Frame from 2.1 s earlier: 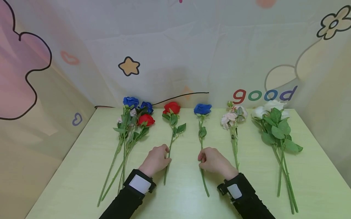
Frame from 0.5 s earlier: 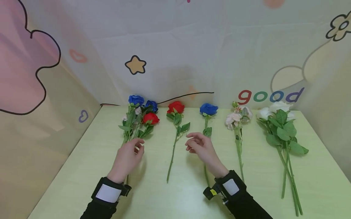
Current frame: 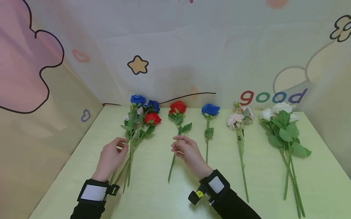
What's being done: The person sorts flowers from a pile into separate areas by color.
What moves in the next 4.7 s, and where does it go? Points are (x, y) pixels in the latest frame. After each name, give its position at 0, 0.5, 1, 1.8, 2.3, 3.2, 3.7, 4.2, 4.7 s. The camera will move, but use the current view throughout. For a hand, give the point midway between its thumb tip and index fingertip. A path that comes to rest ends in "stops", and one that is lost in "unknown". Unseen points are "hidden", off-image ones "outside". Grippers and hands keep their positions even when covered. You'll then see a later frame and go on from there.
large leafy blue rose: (132, 133) (132, 133) (132, 133) (133, 134) (133, 134) (140, 126) (157, 127) (172, 127) (182, 130)
left hand: (133, 142) (133, 142) (137, 141) (139, 143) (139, 143) (148, 141) (163, 142) (177, 146) (185, 149)
right hand: (177, 138) (173, 140) (172, 141) (171, 143) (173, 144) (183, 142) (195, 141) (188, 139) (184, 135)

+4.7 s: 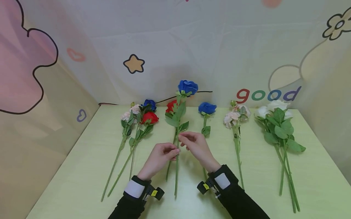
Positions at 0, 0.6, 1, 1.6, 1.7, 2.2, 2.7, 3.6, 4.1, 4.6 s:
large leafy blue rose: (179, 128) (190, 129) (199, 126) (215, 126) (214, 128) (209, 135) (206, 136) (201, 139) (206, 138) (208, 138)
left hand: (182, 148) (186, 147) (179, 142) (174, 140) (174, 141) unknown
right hand: (181, 134) (188, 133) (197, 132) (212, 131) (211, 132) (208, 139) (207, 142) (204, 151) (208, 151) (208, 151)

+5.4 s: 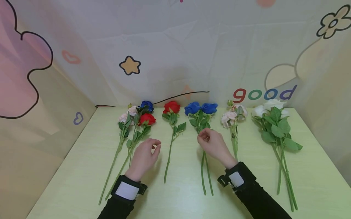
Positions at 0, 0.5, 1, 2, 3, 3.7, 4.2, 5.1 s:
pale pink flower sprig: (121, 141) (121, 141) (121, 141) (121, 141) (121, 142) (122, 144) (120, 141) (133, 135)
left hand: (164, 143) (158, 143) (149, 144) (125, 149) (122, 153) (128, 156) (127, 154) (139, 149)
right hand: (199, 135) (194, 132) (183, 134) (167, 141) (165, 143) (167, 143) (168, 143) (178, 141)

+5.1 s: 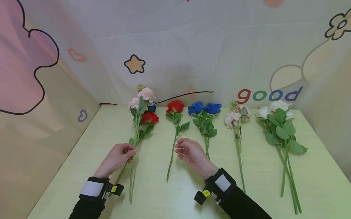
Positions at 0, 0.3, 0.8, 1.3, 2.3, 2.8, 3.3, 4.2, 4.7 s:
pale pink flower sprig: (137, 134) (149, 131) (169, 130) (186, 133) (197, 138) (205, 141) (218, 141) (252, 136) (249, 138)
left hand: (142, 148) (154, 149) (172, 148) (187, 150) (197, 153) (193, 146) (191, 143) stops
right hand: (181, 141) (184, 141) (189, 140) (191, 136) (194, 139) (201, 140) (213, 141) (245, 136) (243, 138)

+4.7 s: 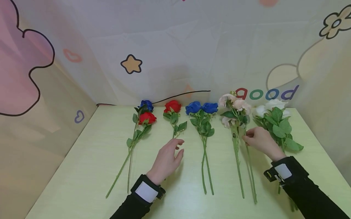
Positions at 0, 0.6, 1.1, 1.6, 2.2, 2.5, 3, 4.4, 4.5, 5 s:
left hand: (186, 144) (186, 144) (185, 144) (183, 144) (177, 144) (172, 144) (159, 145) (132, 151) (132, 151) (137, 152)
right hand: (241, 137) (238, 136) (243, 129) (241, 126) (224, 129) (212, 132) (191, 137) (168, 144) stops

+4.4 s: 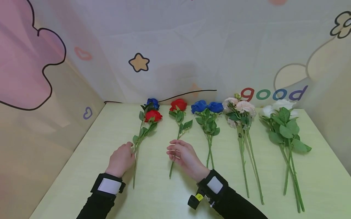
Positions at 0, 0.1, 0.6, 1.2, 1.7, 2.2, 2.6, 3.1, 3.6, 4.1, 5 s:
long-stemmed red rose: (139, 142) (139, 142) (142, 143) (143, 142) (141, 141) (144, 142) (148, 142) (154, 141) (167, 128) (180, 129) (173, 134)
leafy red rose: (179, 133) (179, 133) (179, 133) (179, 133) (179, 133) (179, 133) (179, 133) (179, 133) (179, 133) (179, 133) (171, 135)
left hand: (138, 147) (138, 147) (143, 149) (146, 149) (146, 147) (151, 148) (155, 147) (153, 144) (148, 146) stops
right hand: (173, 142) (173, 142) (175, 143) (176, 144) (174, 147) (160, 156) (157, 164) (158, 164) (168, 152) (176, 147) (175, 152)

